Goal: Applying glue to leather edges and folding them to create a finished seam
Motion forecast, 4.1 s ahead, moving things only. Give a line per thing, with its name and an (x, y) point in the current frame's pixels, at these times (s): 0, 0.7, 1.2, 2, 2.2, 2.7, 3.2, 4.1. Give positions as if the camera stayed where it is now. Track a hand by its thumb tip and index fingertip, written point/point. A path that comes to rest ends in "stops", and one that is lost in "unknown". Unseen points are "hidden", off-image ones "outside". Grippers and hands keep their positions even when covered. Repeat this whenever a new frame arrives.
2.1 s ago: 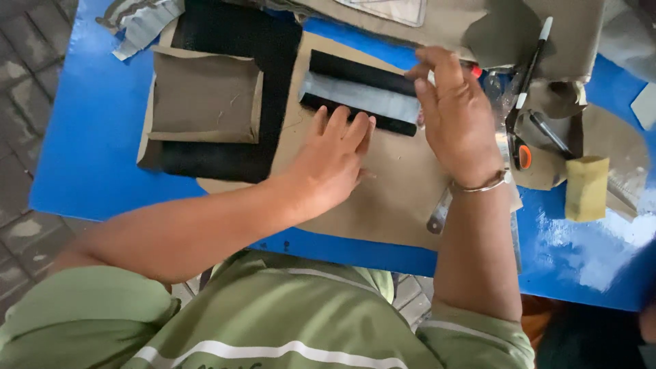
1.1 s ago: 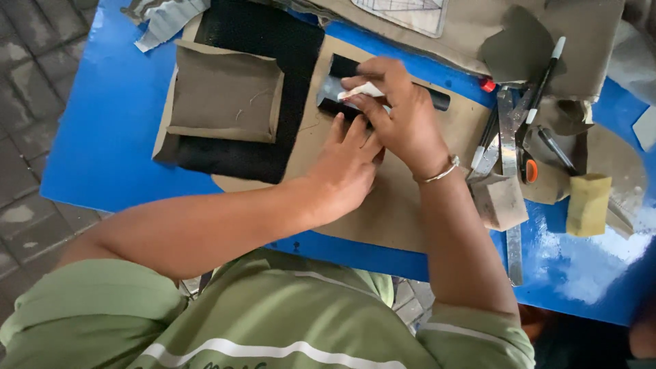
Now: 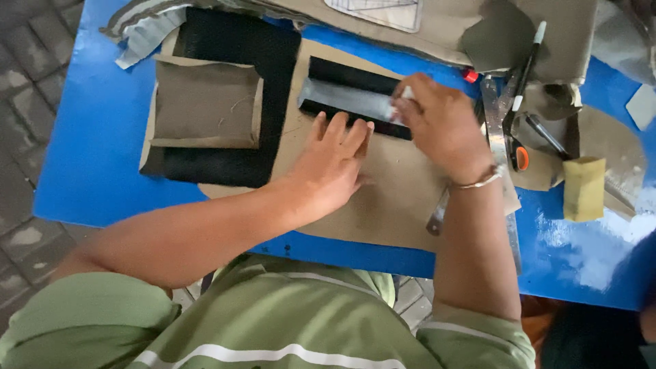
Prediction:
small white glue tube: (403, 100) (409, 112) (403, 117) (395, 98) (393, 93) (418, 100) (369, 108) (334, 107)
left hand: (366, 178)/(367, 131) (358, 113)/(368, 111) (346, 136)/(355, 139) (356, 159)/(370, 135) (367, 191)/(374, 138) (366, 192)/(374, 140) (367, 198)/(371, 148) (363, 206)/(362, 161)
right hand: (397, 99)/(396, 94) (399, 121)/(402, 107) (395, 124)/(392, 88) (368, 93)/(371, 60) (394, 101)/(386, 57) (409, 100)/(412, 60) (359, 117)/(365, 114) (326, 114)/(319, 106)

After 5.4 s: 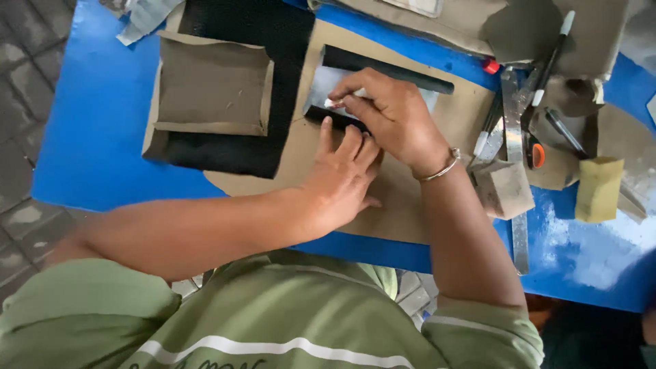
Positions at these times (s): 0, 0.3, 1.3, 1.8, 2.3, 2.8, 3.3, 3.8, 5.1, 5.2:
small white glue tube: (351, 97) (412, 108) (407, 93) (359, 86) (387, 94) (409, 99) (352, 90) (416, 98) (407, 85) (380, 84)
left hand: (379, 205)/(380, 142) (380, 203)/(387, 137) (380, 191)/(383, 130) (378, 196)/(377, 143) (379, 194)/(380, 133) (376, 193)/(381, 131) (383, 195)/(380, 139) (382, 195)/(384, 126) (372, 180)/(388, 122) (381, 179)/(384, 124)
right hand: (345, 98)/(334, 93) (405, 106)/(400, 111) (397, 98)/(395, 88) (350, 90)/(347, 79) (379, 93)/(373, 89) (402, 107)/(402, 99) (350, 91)/(337, 84) (409, 97)/(407, 99) (398, 84)/(397, 76) (371, 87)/(365, 75)

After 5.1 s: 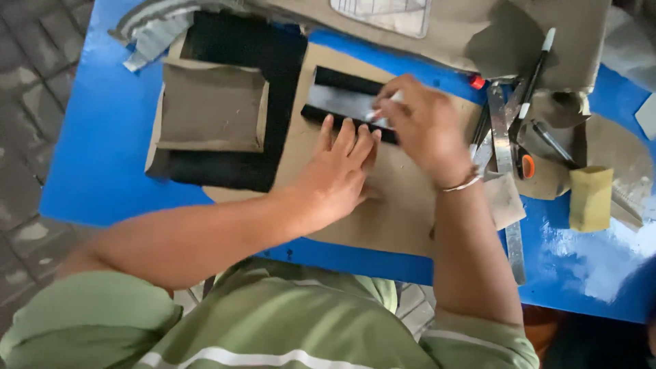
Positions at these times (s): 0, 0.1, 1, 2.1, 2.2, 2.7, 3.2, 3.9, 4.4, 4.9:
small white glue tube: (388, 104) (363, 103) (407, 110) hidden hidden hidden hidden (387, 106) (343, 102) (373, 110)
left hand: (362, 193)/(374, 138) (371, 192)/(371, 139) (371, 194)/(371, 136) (350, 142)/(373, 137) (336, 147)/(377, 137) (350, 144)/(369, 134) (355, 166)/(374, 143) (357, 170)/(376, 144) (369, 189)/(372, 148) (368, 191)/(373, 148)
right hand: (380, 103)/(379, 95) (355, 107)/(348, 95) (398, 112)/(397, 104) (407, 125)/(393, 106) (405, 123)/(387, 99) (387, 118)/(378, 101) (393, 118)/(380, 96) (380, 110)/(382, 99) (340, 104)/(337, 94) (371, 110)/(357, 101)

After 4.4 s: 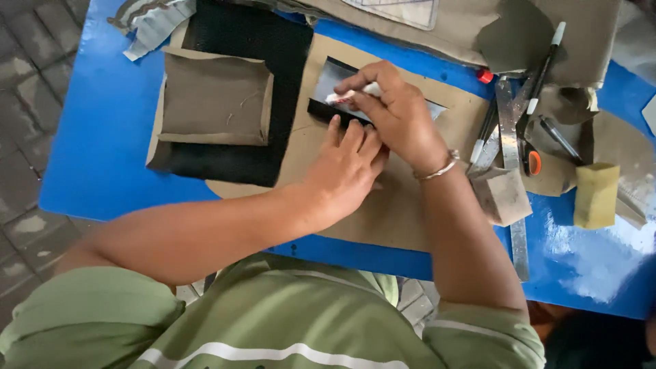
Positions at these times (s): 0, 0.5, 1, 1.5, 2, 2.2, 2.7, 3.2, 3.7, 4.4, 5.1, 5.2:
small white glue tube: (357, 93) (387, 102) (422, 112) (414, 95) (387, 91) (392, 91) (370, 91) (416, 106) (452, 103) (378, 83) (411, 96) (431, 101)
left hand: (377, 184)/(382, 141) (376, 185)/(384, 142) (373, 184)/(385, 138) (371, 179)/(386, 126) (377, 183)/(386, 126) (383, 183)/(386, 126) (378, 186)/(384, 127) (381, 182)/(387, 128) (385, 173)/(388, 116) stops
right hand: (353, 95)/(351, 85) (385, 103)/(371, 92) (414, 111)/(411, 104) (405, 98)/(402, 87) (387, 87)/(378, 86) (392, 87)/(386, 85) (372, 91)/(359, 83) (407, 106)/(407, 99) (460, 101)/(452, 98) (380, 79)/(368, 78) (411, 92)/(401, 92) (432, 100)/(421, 101)

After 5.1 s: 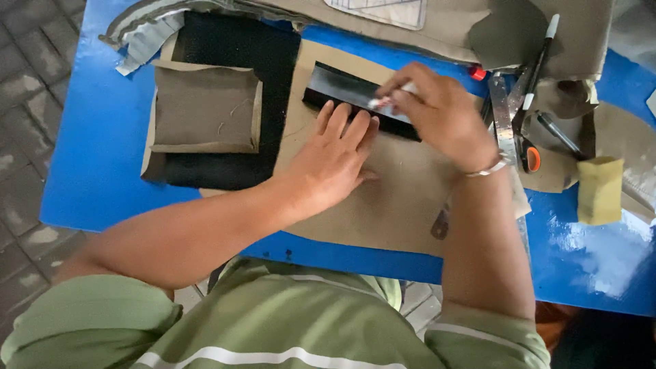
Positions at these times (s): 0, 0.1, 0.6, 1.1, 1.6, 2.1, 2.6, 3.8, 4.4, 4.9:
black leather piece with grey backing: (367, 100) (368, 100) (372, 98) (373, 102) (376, 121) (376, 112) (380, 111) (388, 119) (391, 47) (391, 74)
small white glue tube: (395, 96) (417, 101) (441, 99) (400, 95) hidden hidden hidden hidden hidden hidden
left hand: (371, 178)/(373, 119) (372, 176)/(374, 119) (374, 159)/(377, 108) (359, 121)/(377, 97) (368, 128)/(366, 127) (360, 120)/(363, 105) (346, 109)/(369, 92) (365, 125)/(365, 115) (349, 93)/(358, 90) (331, 140)/(331, 148)
right hand: (395, 93)/(385, 93) (416, 99)/(406, 101) (447, 97)/(434, 99) (402, 95)/(394, 94) (436, 115)/(415, 101) (394, 132)/(398, 113) (391, 132)/(397, 125) (410, 129)/(410, 110) (412, 112)/(416, 111) (404, 149)/(406, 143)

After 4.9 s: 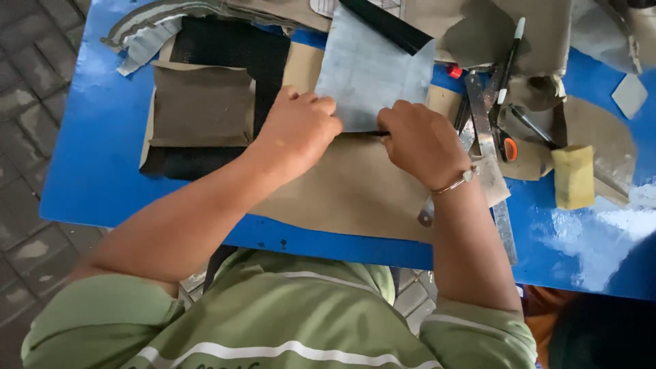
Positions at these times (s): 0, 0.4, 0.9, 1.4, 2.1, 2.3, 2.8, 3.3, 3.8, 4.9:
black leather piece with grey backing: (374, 70) (370, 78) (367, 78) (370, 74) (370, 75) (371, 78) (371, 79) (369, 79) stops
small white glue tube: hidden hidden (384, 102) (377, 112) (385, 120) (392, 123) (416, 120) (405, 119) (348, 122) (406, 115)
left hand: (321, 133)/(321, 140) (355, 187)/(343, 140) (354, 194)/(350, 137) (355, 192)/(346, 140) (351, 193)/(337, 157) (353, 193)/(343, 143) (351, 192)/(343, 146) (350, 193)/(337, 159) stops
right hand: (389, 139)/(390, 133) (394, 117)/(381, 89) (378, 107)/(379, 82) (370, 124)/(375, 72) (373, 128)/(373, 121) (379, 133)/(382, 122) (408, 129)/(409, 126) (394, 133)/(391, 124) (333, 126)/(337, 117) (397, 122)/(400, 122)

